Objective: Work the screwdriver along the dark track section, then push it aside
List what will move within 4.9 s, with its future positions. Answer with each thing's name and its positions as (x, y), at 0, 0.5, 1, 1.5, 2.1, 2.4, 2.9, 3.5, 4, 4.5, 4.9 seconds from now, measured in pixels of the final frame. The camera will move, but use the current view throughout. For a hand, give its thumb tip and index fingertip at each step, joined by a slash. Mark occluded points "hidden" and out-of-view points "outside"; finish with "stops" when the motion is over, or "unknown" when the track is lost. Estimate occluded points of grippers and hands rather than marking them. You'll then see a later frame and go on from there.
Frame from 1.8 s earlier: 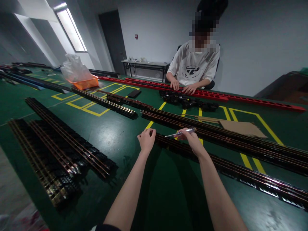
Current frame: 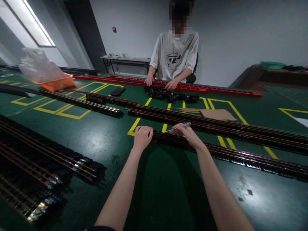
slim screwdriver with clear handle: (178, 128) (179, 129) (179, 129) (181, 128) (181, 129) (183, 129) (190, 131) (192, 130) (191, 131) (191, 130) (187, 130)
long dark track section with metal rails: (226, 155) (233, 156) (235, 157) (233, 156) (233, 156) (233, 156) (235, 157) (234, 157) (236, 157) (240, 158) (235, 156)
left hand: (152, 129)/(154, 131) (151, 129)/(154, 132) (151, 129)/(153, 131) (151, 129)/(153, 131) (151, 129)/(153, 131) (151, 129)/(153, 131) (151, 129)/(153, 131) (151, 129)/(153, 131) (151, 129)/(153, 131) (167, 135)/(167, 133) (162, 132)/(161, 133)
right hand: (175, 125)/(173, 129) (178, 126)/(175, 129) (177, 126)/(174, 129) (179, 126)/(176, 129) (179, 126)/(176, 129) (182, 126)/(180, 129) (189, 127)/(186, 130) (192, 127)/(189, 130) (191, 127)/(189, 130) (191, 127)/(188, 130) (186, 126)/(183, 130)

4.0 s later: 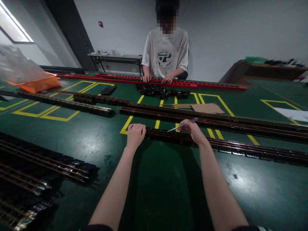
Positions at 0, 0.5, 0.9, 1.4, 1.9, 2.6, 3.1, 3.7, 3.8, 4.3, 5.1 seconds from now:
slim screwdriver with clear handle: (183, 125) (183, 125) (178, 125) (172, 125) (177, 125) (178, 125) (178, 125) (180, 126) (180, 126) (180, 126) (178, 125)
long dark track section with metal rails: (223, 146) (226, 147) (223, 145) (216, 145) (216, 145) (215, 145) (213, 144) (211, 144) (210, 144) (210, 144) (207, 144)
left hand: (144, 127)/(147, 129) (160, 131)/(160, 129) (155, 129)/(154, 129) (143, 126)/(144, 127) (144, 126)/(146, 127) (155, 129)/(155, 130) (151, 128)/(152, 129) (145, 127)/(147, 129) (145, 127)/(147, 129) (149, 127)/(149, 129) (153, 128)/(153, 130)
right hand: (183, 121)/(181, 125) (182, 121)/(180, 125) (178, 121)/(175, 125) (169, 122)/(167, 125) (176, 122)/(173, 125) (177, 122)/(174, 125) (178, 122)/(175, 125) (179, 122)/(176, 125) (180, 122)/(177, 125) (179, 121)/(177, 125) (177, 121)/(174, 125)

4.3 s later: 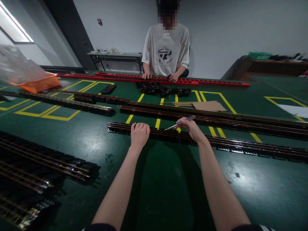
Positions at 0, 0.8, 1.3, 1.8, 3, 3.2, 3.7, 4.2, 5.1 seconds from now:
long dark track section with metal rails: (211, 142) (208, 142) (204, 141) (203, 141) (201, 140) (199, 140) (199, 140) (199, 139) (195, 139)
left hand: (149, 126)/(149, 127) (153, 127)/(153, 129) (144, 125)/(145, 127) (144, 126)/(146, 127) (151, 126)/(152, 128) (148, 126)/(150, 128) (148, 126)/(149, 128) (157, 128)/(158, 129) (150, 125)/(151, 128)

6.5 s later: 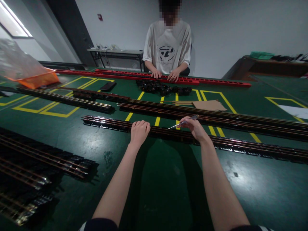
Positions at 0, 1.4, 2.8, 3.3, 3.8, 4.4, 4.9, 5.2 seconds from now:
long dark track section with metal rails: (195, 138) (193, 138) (190, 138) (190, 137) (190, 138) (185, 137) stops
left hand: (149, 124)/(150, 127) (153, 125)/(154, 127) (149, 124)/(151, 126) (152, 124)/(154, 127) (161, 127)/(160, 128) (155, 123)/(154, 127) (149, 123)/(151, 127) (150, 123)/(151, 127)

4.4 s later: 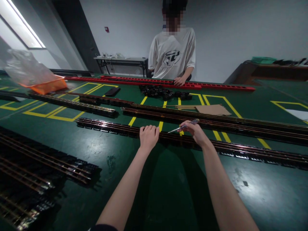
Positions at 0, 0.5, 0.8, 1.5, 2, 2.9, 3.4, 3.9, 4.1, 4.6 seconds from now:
slim screwdriver with clear handle: (184, 126) (185, 128) (188, 127) stops
long dark track section with metal rails: (189, 142) (190, 142) (190, 142) (188, 142) (187, 142) (180, 141) stops
left hand: (158, 128)/(157, 132) (153, 128)/(154, 132) (153, 128)/(154, 132) (155, 129)/(155, 131) (167, 134)/(166, 133) (155, 129)/(155, 132) (155, 129)/(155, 132) (154, 129)/(155, 132) (158, 130)/(158, 130) (166, 132)/(166, 134)
right hand: (183, 123)/(181, 126) (185, 124)/(182, 127) (188, 125)/(185, 127) (191, 124)/(188, 127) (190, 124)/(188, 127) (188, 125)/(185, 127) (192, 124)/(189, 128) (189, 124)/(187, 127) stops

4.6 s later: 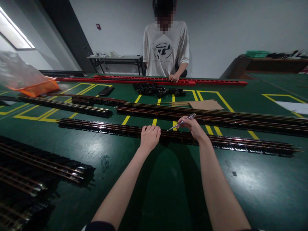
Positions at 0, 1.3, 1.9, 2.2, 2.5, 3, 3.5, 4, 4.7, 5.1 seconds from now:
long dark track section with metal rails: (173, 137) (161, 135) (161, 135) (161, 136) (159, 135) (152, 134) (150, 133) (150, 133) (149, 133) (144, 132)
left hand: (159, 129)/(160, 130) (147, 125)/(149, 127) (160, 130)/(161, 129) (161, 130)/(161, 131) (160, 129)/(160, 131) (154, 126)/(155, 130) (151, 126)/(152, 130) (158, 129)/(158, 128) (160, 128)/(160, 130) (154, 126)/(154, 130)

